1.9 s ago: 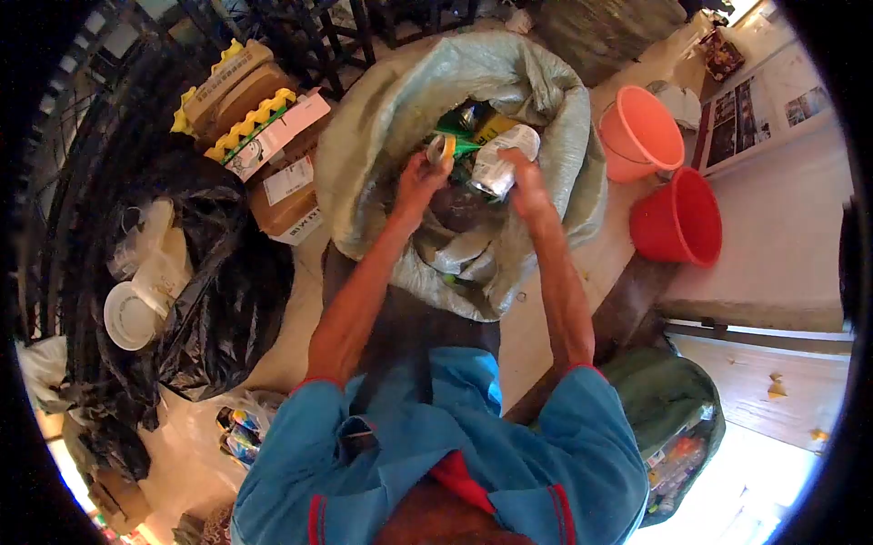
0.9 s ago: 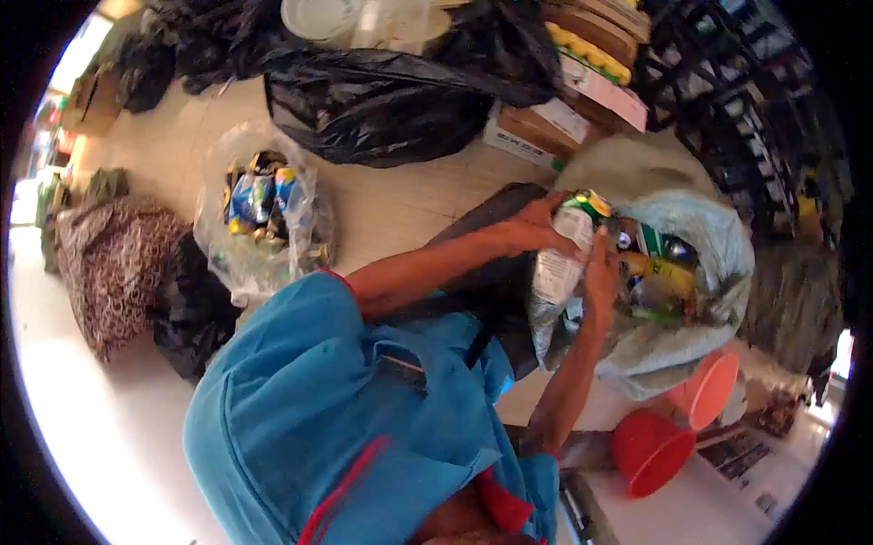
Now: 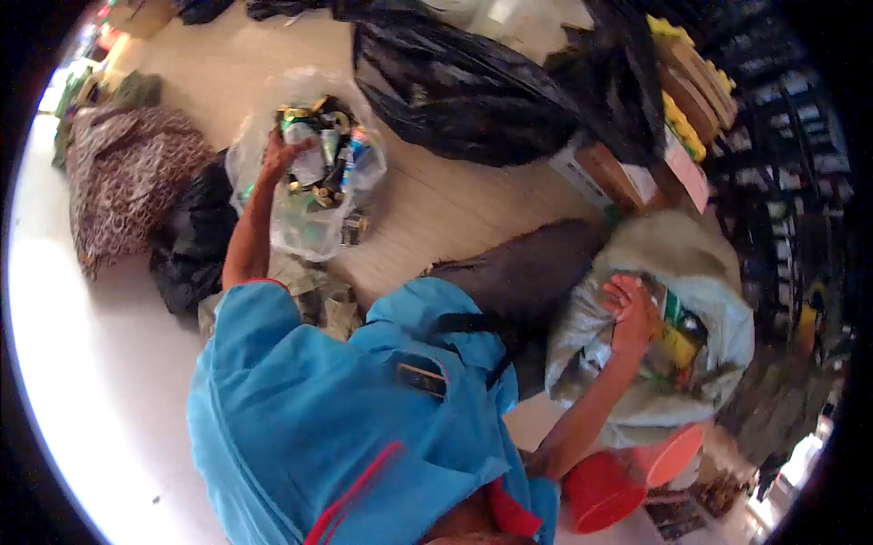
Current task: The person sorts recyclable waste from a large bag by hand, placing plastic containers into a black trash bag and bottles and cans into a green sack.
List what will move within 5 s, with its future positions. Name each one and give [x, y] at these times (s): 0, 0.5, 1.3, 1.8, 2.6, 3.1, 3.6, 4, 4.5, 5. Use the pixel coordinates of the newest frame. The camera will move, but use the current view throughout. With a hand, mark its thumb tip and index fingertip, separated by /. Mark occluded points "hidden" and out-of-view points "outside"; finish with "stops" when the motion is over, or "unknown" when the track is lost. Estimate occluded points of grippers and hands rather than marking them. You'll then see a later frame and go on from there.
green and yellow can: [306, 125] [283, 132] hidden hidden hidden hidden hidden hidden hidden hidden
clear cola bottle with red label: hidden [632, 326] [640, 351] [651, 366] [672, 449] outside outside outside hidden hidden
tea bottle with yellow and red label: hidden hidden hidden hidden [691, 385] [579, 504] [531, 534] [519, 536] outside hidden
left hand: [310, 143]/[297, 126] [296, 160]/[268, 118] [637, 339]/[648, 337] [658, 321]/[670, 316] [708, 353]/[714, 342] [613, 487]/[613, 480] [560, 526]/[561, 516] [551, 526]/[550, 518] [626, 473]/[635, 466] [608, 342]/[610, 334]
right hand: [635, 279]/[621, 275] [632, 350]/[636, 349] [625, 371]/[634, 360] [629, 389]/[618, 385] [635, 468]/[639, 440] outside [432, 543]/outside outside outside outside

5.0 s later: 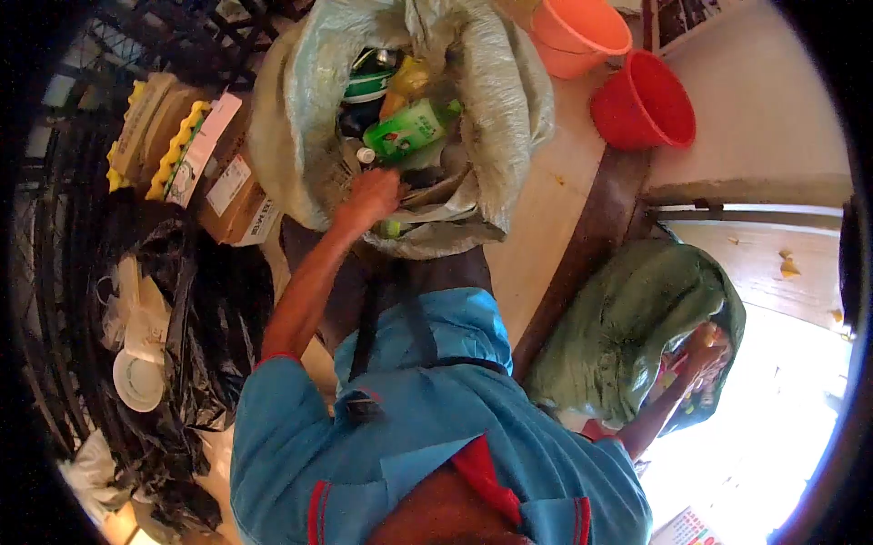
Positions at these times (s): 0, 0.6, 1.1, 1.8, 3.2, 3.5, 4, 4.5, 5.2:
green plastic bottle: [408, 131] [395, 135] [441, 89] [725, 353] [710, 332] stops
small bottle with white and pink label: [366, 159] [366, 159] [378, 132] [389, 152] [462, 135] [590, 196] [718, 366] [695, 374] [689, 376]
left hand: [397, 191]/[389, 187] [383, 202]/[373, 191] [384, 160]/[368, 128] [386, 160]/[386, 148] [412, 135]/[409, 96] [543, 160]/[540, 132] [472, 146]/[461, 123] [399, 198]/[389, 177] [384, 182]/[382, 141]
right hand: [715, 332]/[728, 338] [413, 145]/[394, 111] [448, 129]/[466, 76] [695, 346]/[709, 350] [713, 332]/[727, 353] [625, 283]/[675, 244] [705, 363]/[709, 365] [688, 372]/[692, 376] [397, 160]/[402, 141]

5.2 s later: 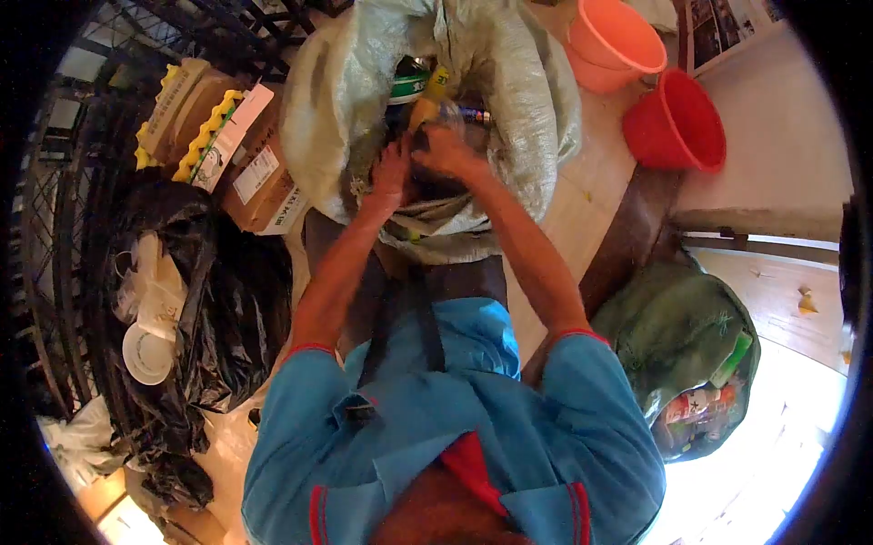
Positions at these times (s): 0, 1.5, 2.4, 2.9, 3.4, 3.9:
large clear bluish bottle: hidden [762, 398] [726, 398] [722, 413] hidden hidden
dark green woven sack: [675, 354] [675, 354] [686, 386] [668, 372] [716, 418] [678, 370]
left hand: [405, 178]/[405, 136] [519, 204]/[523, 186] [705, 357]/[699, 357] [728, 336]/[728, 339] unknown
right hand: [417, 155]/[424, 138] [734, 397]/[734, 396] [683, 387]/[707, 404] [663, 454]/[666, 468] unknown

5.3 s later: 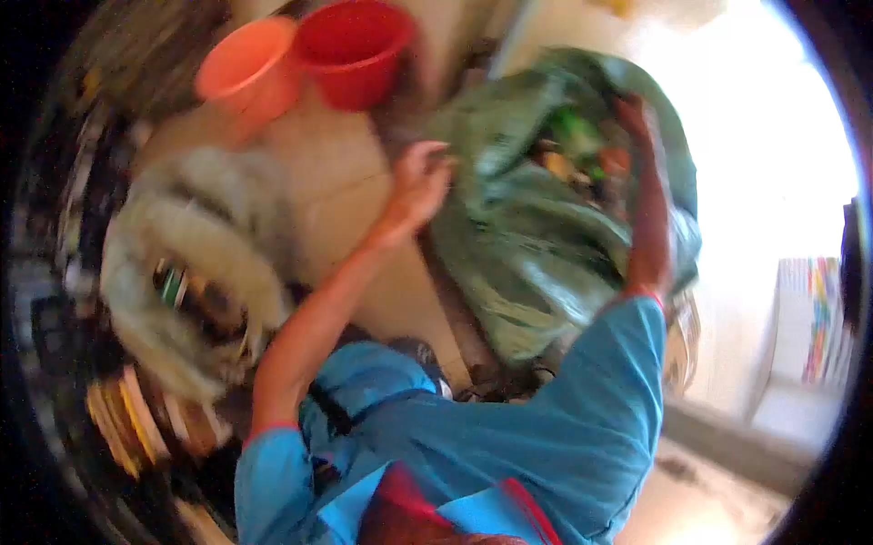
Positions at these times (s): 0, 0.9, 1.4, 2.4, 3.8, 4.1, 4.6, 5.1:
dark green woven sack: [559, 198] [309, 333] stops
translucent plastic container: hidden [224, 305] [227, 306] [237, 307] [168, 429] [209, 541] [198, 522] [197, 514]
red-capped water bottle with red and white label: hidden hidden hidden [219, 280] [222, 301] [240, 288] [244, 284] [234, 295]
large pale grey-green woven bag: [198, 272] [195, 287] [186, 307] stops
left hand: [448, 163]/[441, 147] [247, 334]/[236, 332] [256, 326]/[235, 320] [268, 318]/[257, 318] [198, 439]/[198, 435] [228, 538]/[225, 535] [200, 528]/[203, 524] [218, 515]/[206, 515]
right hand: [608, 96]/[615, 90] [212, 300]/[207, 278] [230, 278]/[221, 266] [223, 293]/[215, 281] [240, 294]/[231, 274] [254, 274]/[236, 269] [264, 274]/[246, 263] [254, 284]/[231, 272]

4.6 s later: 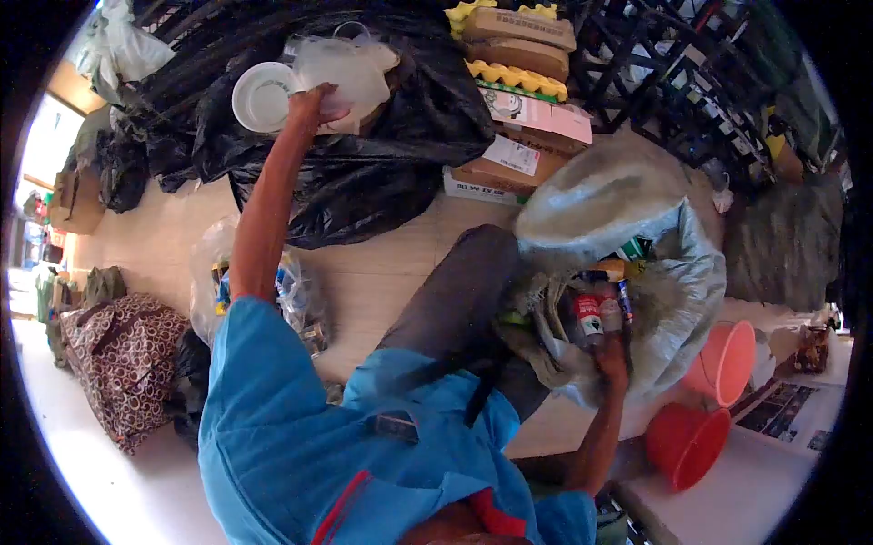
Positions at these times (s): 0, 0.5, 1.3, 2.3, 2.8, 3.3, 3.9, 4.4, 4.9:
dark green woven sack: [615, 536] [615, 536] [615, 536] [615, 536] [615, 536] [615, 536] [615, 536] outside outside
translucent plastic container: [338, 82] [346, 82] [405, 108] stops
red-capped water bottle with red and white label: [589, 316] [591, 312] [600, 305] [674, 309] [704, 529] outside outside outside outside
large pale grey-green woven bag: [618, 266] [618, 266] [618, 266] [601, 298] [604, 313] [602, 271] [609, 288] [616, 300] [616, 299]
left hand: [331, 84]/[332, 87] [338, 121]/[342, 97] [451, 141]/[452, 124] [555, 341]/[568, 307] [547, 346]/[563, 336] [541, 333]/[558, 321] [544, 346]/[565, 326] [550, 352]/[581, 335] [549, 350]/[577, 337]
right hand: [593, 349]/[605, 330] [594, 345]/[610, 321] [598, 348]/[613, 335] [629, 351]/[643, 345] [654, 538]/[657, 530] outside outside outside outside

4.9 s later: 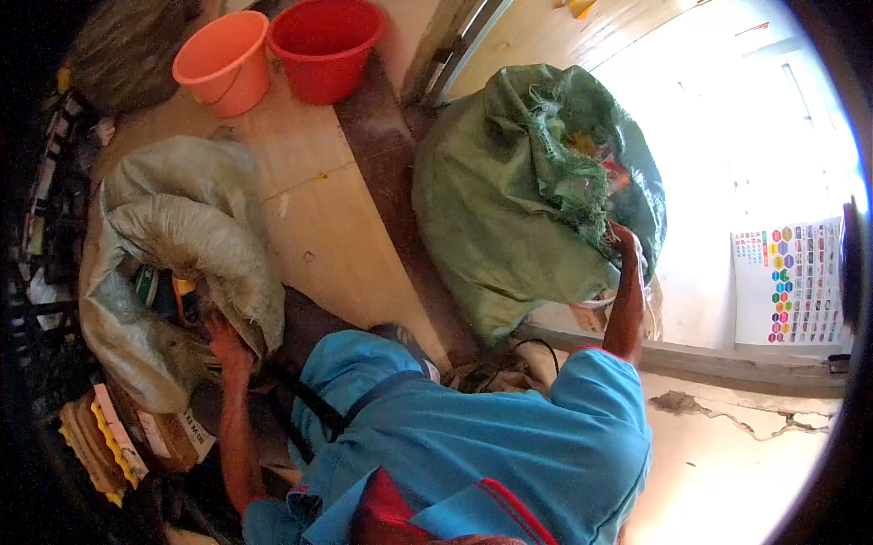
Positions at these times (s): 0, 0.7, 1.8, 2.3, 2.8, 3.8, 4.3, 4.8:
dark green woven sack: [535, 193] [513, 186] [513, 179] stops
large clear bluish bottle: hidden hidden [206, 236] [581, 161] hidden hidden hidden hidden
slim blue and silver can: [205, 291] [205, 291] [205, 291] [205, 291] [205, 291] [205, 291] [194, 281] [175, 332]
left hand: [246, 327]/[223, 305] [236, 341]/[209, 312] [249, 370]/[176, 339] [208, 326]/[200, 320] [232, 341]/[221, 323] [199, 305]/[178, 296] [197, 318]/[194, 323] [173, 317]/[185, 324]
right hand: [599, 233]/[601, 236] [564, 203]/[575, 204] [216, 237]/[205, 238] [571, 185]/[607, 171] [555, 147]/[577, 140] [207, 328]/[197, 310] [197, 303]/[202, 284] [187, 334]/[186, 326]

